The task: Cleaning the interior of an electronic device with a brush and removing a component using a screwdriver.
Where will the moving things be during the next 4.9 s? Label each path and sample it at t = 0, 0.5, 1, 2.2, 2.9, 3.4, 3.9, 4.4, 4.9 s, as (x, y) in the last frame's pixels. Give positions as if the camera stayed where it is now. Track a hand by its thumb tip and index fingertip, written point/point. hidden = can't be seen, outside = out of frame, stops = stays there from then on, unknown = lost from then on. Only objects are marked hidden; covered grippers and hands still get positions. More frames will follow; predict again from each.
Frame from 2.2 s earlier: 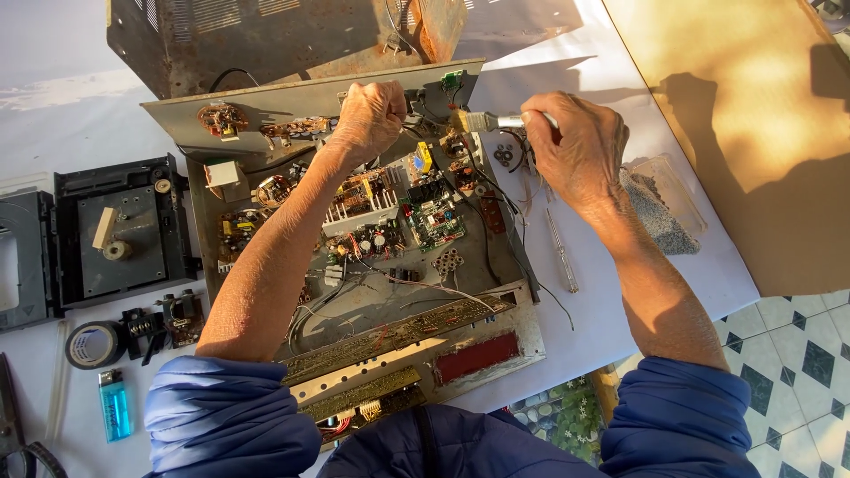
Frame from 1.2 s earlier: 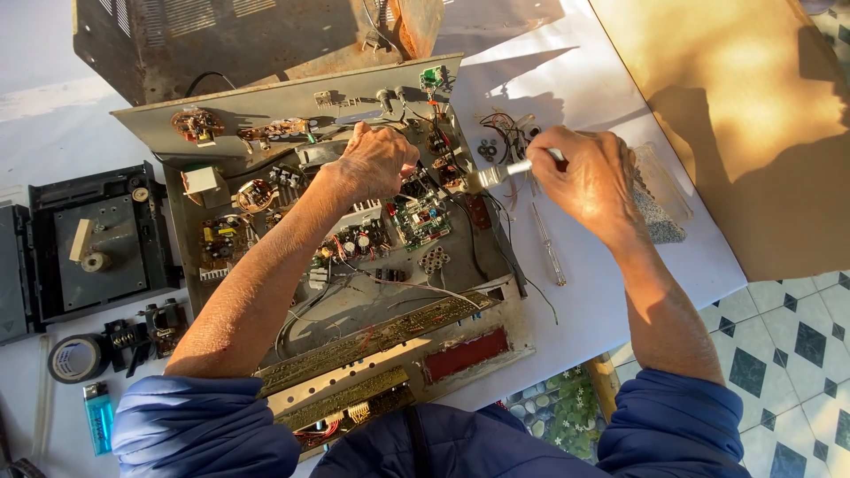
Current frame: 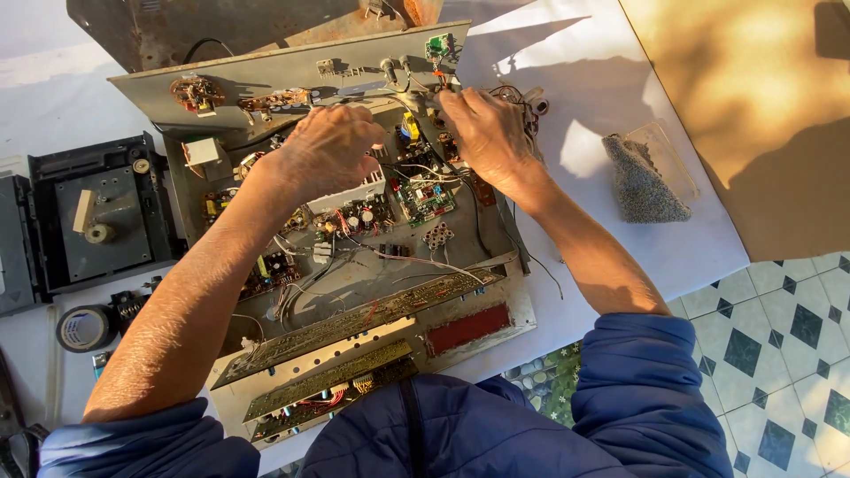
paintbrush with pale handle: (449, 90) (446, 91) (443, 81) (443, 86) (433, 90) (437, 92) (442, 103) (439, 108) (452, 107)
left hand: (368, 156)/(386, 144) (361, 156)/(376, 148) (350, 161)/(364, 156) (330, 153)/(338, 147) (307, 145)/(320, 145) (318, 132)/(325, 137) (338, 142)/(332, 130) (336, 146)/(333, 123) (303, 172)/(326, 142)
right hand: (468, 107)/(447, 95) (463, 89)/(451, 91) (466, 80)/(449, 86) (460, 75)/(450, 77) (458, 89)/(441, 83) (452, 87)/(448, 88) (455, 101)/(452, 97) (456, 104)/(454, 107) (467, 95)/(464, 100)

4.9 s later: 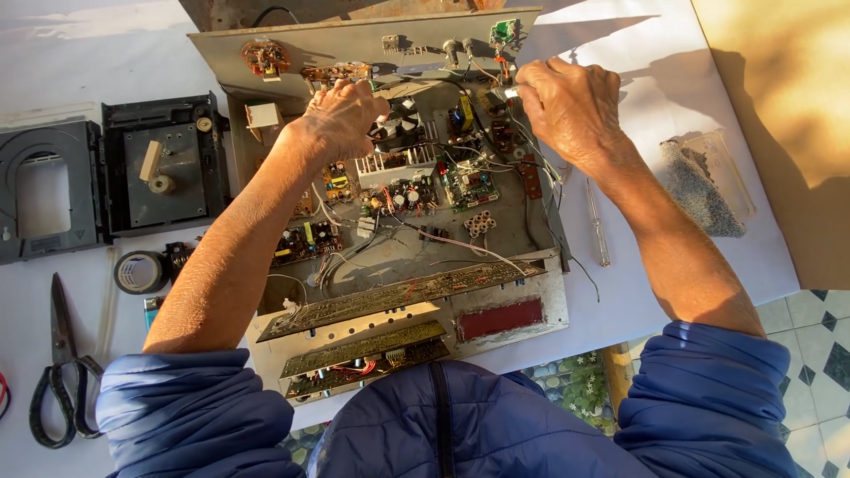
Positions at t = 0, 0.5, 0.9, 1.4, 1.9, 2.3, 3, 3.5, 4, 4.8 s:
paintbrush with pale handle: (513, 93) (515, 94) (487, 79) (446, 75) (468, 72) (473, 77) (507, 81) (518, 93) (524, 91) (512, 87)
black cooling fan: (394, 125) (393, 96) (396, 88) (369, 71) (387, 77) (391, 74) (394, 83) (397, 84) (412, 86) (386, 47)
left hand: (356, 144)/(380, 118) (366, 84)/(368, 84) (366, 75)/(369, 80) (337, 58)/(332, 72) (351, 69)/(349, 77) (356, 66)/(358, 74) (361, 72)/(370, 77) (363, 74)/(377, 77) (381, 72)/(396, 78) (341, 40)/(354, 43)
right hand: (531, 82)/(526, 87) (536, 81)/(531, 90) (499, 66)/(489, 65) (443, 72)/(432, 74) (471, 65)/(460, 74) (470, 71)/(458, 73) (525, 66)/(521, 84) (541, 84)/(532, 88) (545, 82)/(535, 84) (521, 74)/(511, 78)

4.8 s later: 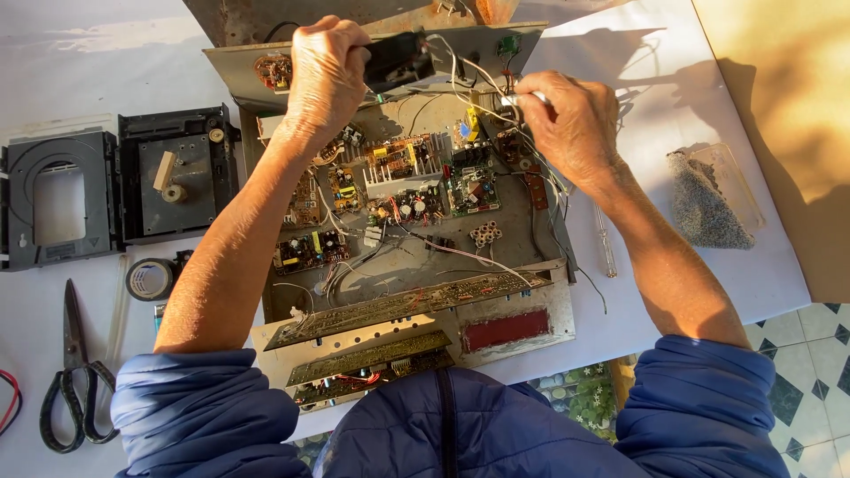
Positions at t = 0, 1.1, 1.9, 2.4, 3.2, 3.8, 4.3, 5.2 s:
paintbrush with pale handle: (521, 100) (457, 107) (466, 125) (482, 127) (579, 128) (666, 214) (678, 220) (668, 225)
black cooling fan: (397, 61) (391, 89) (409, 97) (415, 106) (413, 95) stops
left hand: (353, 54)/(366, 57) (351, 83)/(360, 89) (368, 97)/(385, 92) (403, 96)/(394, 87) (388, 86)/(395, 85) (400, 108)/(391, 90) (399, 114)/(386, 99) (395, 117)/(388, 99)
right hand: (529, 87)/(519, 91) (502, 117)/(461, 115) (510, 123)/(475, 127) (512, 120)/(492, 125) (622, 123)/(605, 120) (711, 248)/(710, 231) (715, 263)/(714, 247) (705, 263)/(701, 249)

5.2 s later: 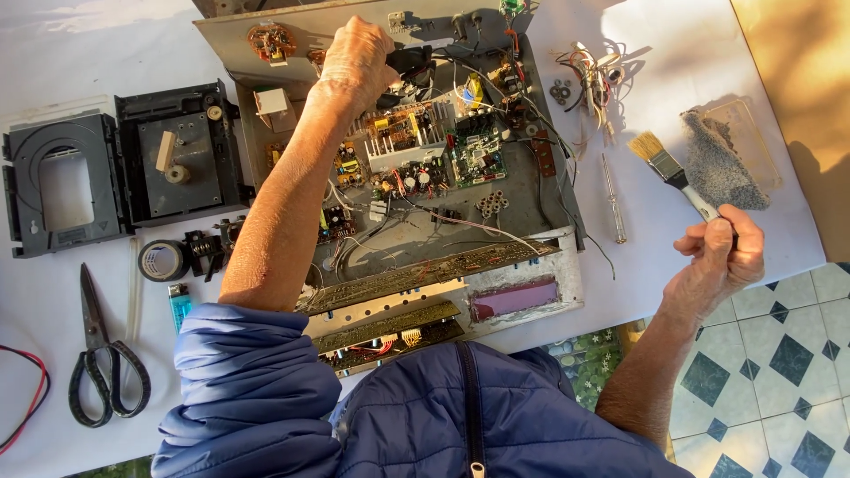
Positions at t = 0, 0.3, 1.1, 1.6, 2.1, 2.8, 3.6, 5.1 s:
paintbrush with pale handle: (683, 185) (674, 186) (675, 177) (682, 183) (660, 196) (641, 207) (632, 198) (654, 170)
black cooling fan: (408, 64) (408, 64) (403, 72) (395, 76) stops
black and white wires: (481, 80) (481, 80) (481, 80) (481, 80) (481, 80) (481, 80) (481, 80) (467, 67)
left hand: (395, 84)/(387, 65) (394, 82)/(384, 68) (389, 90)/(372, 58) (411, 248)/(414, 197) (377, 287)/(378, 237) (336, 297)/(328, 281) (299, 321)/(302, 310) (316, 305)/(322, 297)
right hand: (721, 223)/(717, 209) (711, 222)/(705, 208) (696, 204)/(696, 184) (695, 218)/(700, 198) (675, 225)/(685, 208) (656, 222)/(654, 217) (619, 208)/(619, 212) (466, 85)/(479, 73)

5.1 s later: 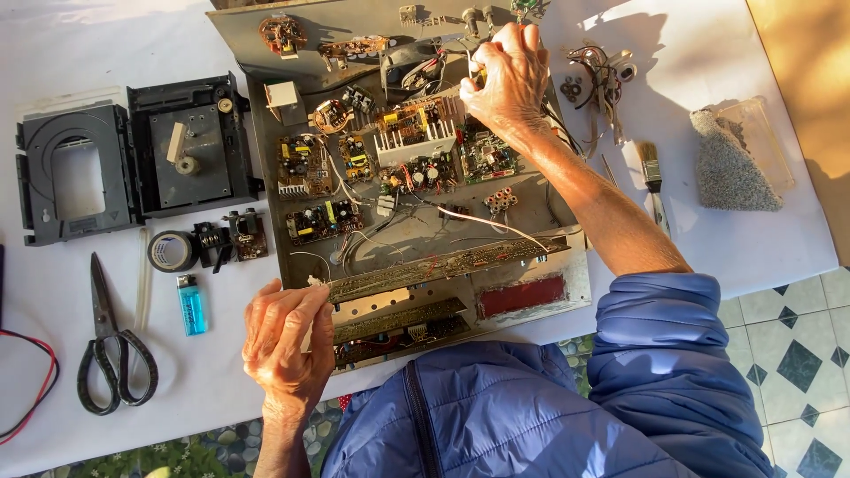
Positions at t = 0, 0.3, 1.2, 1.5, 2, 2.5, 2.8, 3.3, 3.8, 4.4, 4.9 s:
black and white wires: (475, 64) (479, 63) (496, 53) (498, 57) (502, 63) (500, 65) (504, 66) (505, 83) (505, 85) (502, 89) (508, 83)
left hand: (321, 299)/(327, 291) (323, 288)/(323, 282) (439, 66)/(457, 29) (450, 64)/(451, 48) (450, 66)/(457, 43) (445, 58)/(459, 34) (448, 62)/(459, 31) (447, 64)/(457, 38) stops
right hand: (474, 82)/(488, 70) (487, 64)/(486, 70) (524, 70)/(521, 90) (530, 65)/(532, 89) (534, 66)/(521, 70) (524, 71)/(519, 78) (529, 73)/(520, 74) (550, 90)/(541, 99) (537, 85)/(539, 108) (526, 102)/(529, 113) (556, 62)/(553, 74)

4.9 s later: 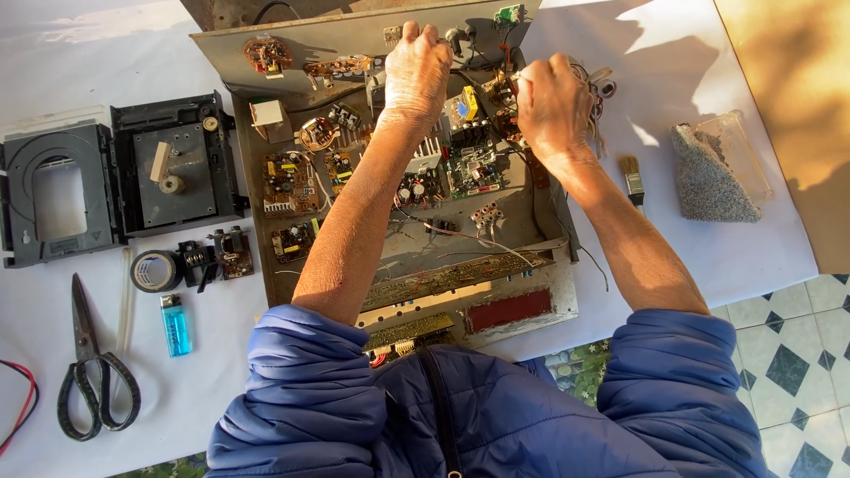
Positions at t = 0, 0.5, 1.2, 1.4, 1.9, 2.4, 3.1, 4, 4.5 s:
black and white wires: (489, 98) (484, 101) (466, 81) (464, 83) (463, 84) (475, 78) (476, 83) (477, 85) (477, 92)
right hand: (535, 78)/(532, 89) (523, 119)/(521, 121) (495, 89)/(495, 106) (470, 103)/(481, 96) (471, 91)/(463, 96) (507, 85)/(506, 103) (492, 87)/(486, 82) (506, 90)/(497, 99) (602, 168)/(590, 166)

